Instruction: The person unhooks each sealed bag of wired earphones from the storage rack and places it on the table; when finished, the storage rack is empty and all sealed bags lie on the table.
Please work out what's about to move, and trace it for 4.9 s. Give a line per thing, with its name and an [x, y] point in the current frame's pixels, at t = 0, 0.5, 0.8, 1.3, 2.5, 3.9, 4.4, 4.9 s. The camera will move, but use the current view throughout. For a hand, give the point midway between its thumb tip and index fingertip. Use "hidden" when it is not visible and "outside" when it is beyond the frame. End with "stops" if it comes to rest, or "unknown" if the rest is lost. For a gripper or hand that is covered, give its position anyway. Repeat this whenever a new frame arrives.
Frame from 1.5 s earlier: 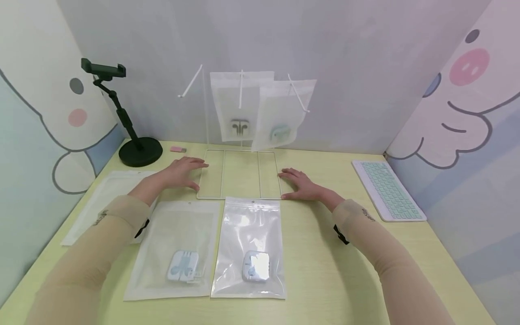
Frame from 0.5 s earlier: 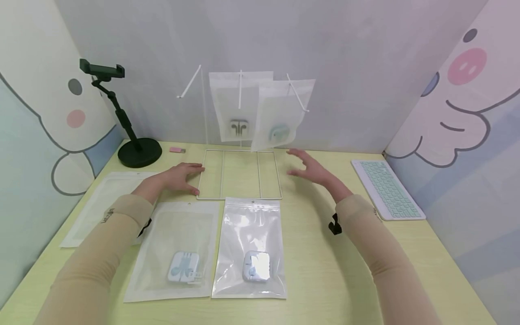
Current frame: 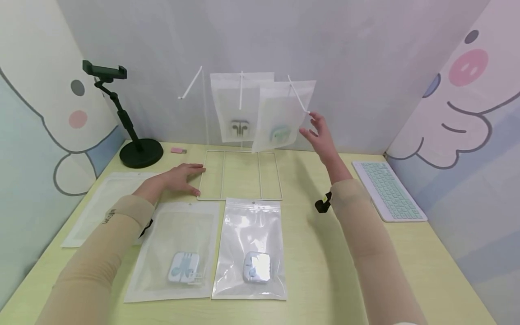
sealed bag of mint-green earphones: [282, 115] [283, 115] [286, 115] [288, 116] [300, 129] [315, 143] [321, 151] [327, 157]
right hand: [306, 120] [304, 114] [297, 126] [298, 133] [318, 141] [343, 156] [350, 166] [359, 174]

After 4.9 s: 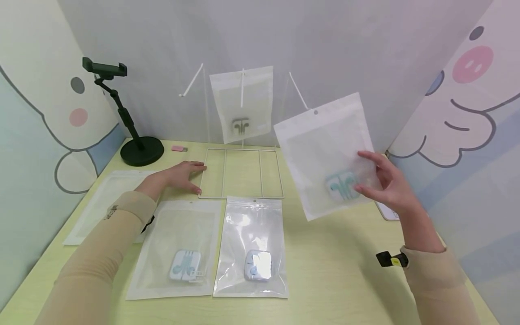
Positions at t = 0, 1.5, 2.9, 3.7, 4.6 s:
sealed bag of mint-green earphones: [328, 155] [330, 224] [326, 244] stops
right hand: [361, 173] [350, 231] [342, 223] [306, 142] [271, 107]

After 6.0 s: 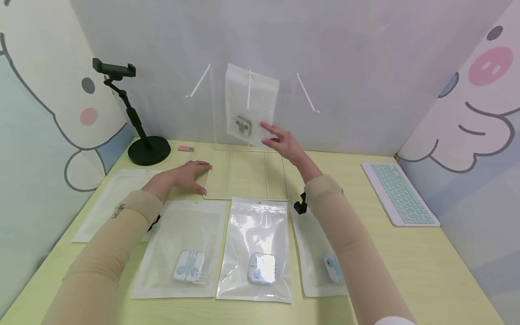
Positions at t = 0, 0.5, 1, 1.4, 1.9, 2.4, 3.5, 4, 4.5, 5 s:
sealed bag of black earphones: [249, 106] [255, 109] [263, 111] [266, 113] [271, 115] [275, 119] [284, 136] [287, 134] [306, 125] [356, 123]
right hand: [262, 131] [270, 130] [282, 131] [290, 130] [299, 129] [306, 132] [320, 148] [327, 147] [350, 140] [405, 147]

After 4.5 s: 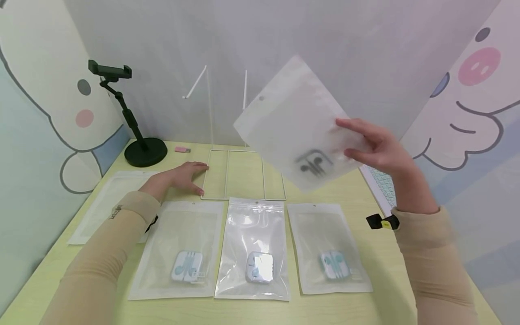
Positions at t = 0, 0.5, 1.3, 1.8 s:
sealed bag of black earphones: [300, 125] [349, 122] [361, 130] [333, 148]
right hand: [343, 139] [397, 145] [394, 146] [357, 158]

